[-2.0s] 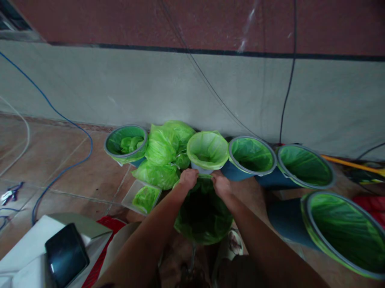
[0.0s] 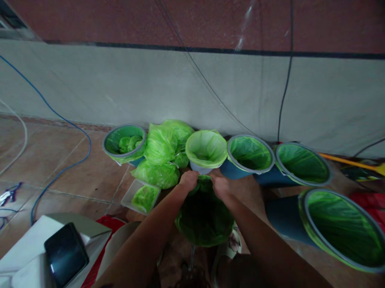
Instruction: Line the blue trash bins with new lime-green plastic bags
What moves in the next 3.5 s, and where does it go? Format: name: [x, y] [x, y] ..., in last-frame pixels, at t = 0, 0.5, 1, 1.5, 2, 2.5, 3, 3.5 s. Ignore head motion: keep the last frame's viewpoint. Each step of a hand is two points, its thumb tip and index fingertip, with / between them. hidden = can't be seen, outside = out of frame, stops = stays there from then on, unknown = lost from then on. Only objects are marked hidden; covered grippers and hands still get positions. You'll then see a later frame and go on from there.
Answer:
left hand: [196, 179]/[199, 178] [197, 181]/[199, 174] [199, 180]/[200, 169] [202, 177]/[203, 177] [196, 180]/[201, 178] [196, 180]/[200, 179] unknown

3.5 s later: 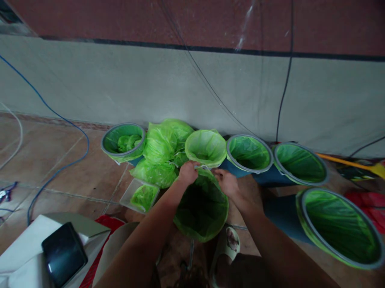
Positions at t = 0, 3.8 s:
round trash bin with wire handle: [202, 208] [268, 211]
empty lime-green bin liner: [202, 206] [271, 208]
right hand: [216, 178]/[213, 173] [325, 239]/[313, 237]

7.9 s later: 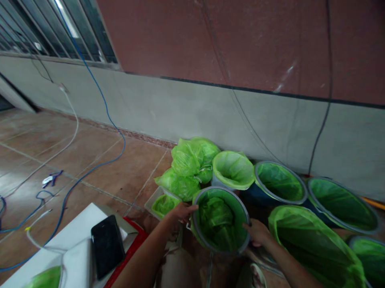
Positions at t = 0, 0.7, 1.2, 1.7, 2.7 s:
blue trash bin: [220, 222] [221, 217] [220, 215] [221, 213] [221, 212]
gray bin rim ring: [220, 220] [222, 216] [221, 215] stops
lime-green bag with crumpled bags inside: [218, 220] [217, 210] stops
small tied green trash bag: [178, 184] [176, 180] [174, 178] stops
bulging tied green trash bag: [186, 158] [186, 158] [186, 158] [184, 156] [177, 158]
right hand: [244, 223]/[246, 228] [237, 200]/[236, 201] [238, 202]/[237, 203] [237, 202]/[235, 202] [238, 206]/[236, 206]

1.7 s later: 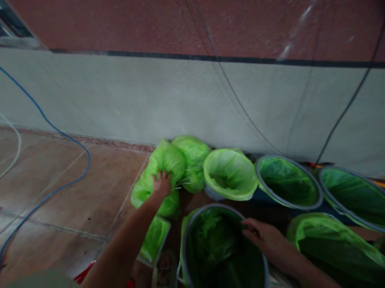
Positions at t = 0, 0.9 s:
left hand: [169, 186]/[170, 175] [180, 188]/[181, 188]

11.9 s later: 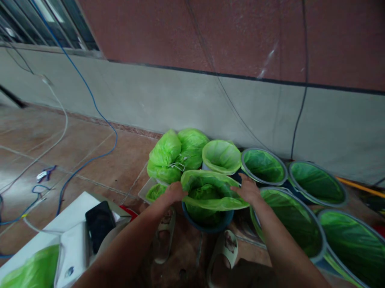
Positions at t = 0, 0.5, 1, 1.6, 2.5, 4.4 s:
lime-green bag with crumpled bags inside: [211, 194] [209, 197] [218, 200] [226, 194] [226, 197] [209, 203]
right hand: [232, 188]/[240, 175] [222, 183]/[223, 188] [237, 184]/[236, 188] [265, 186]/[265, 187] unknown

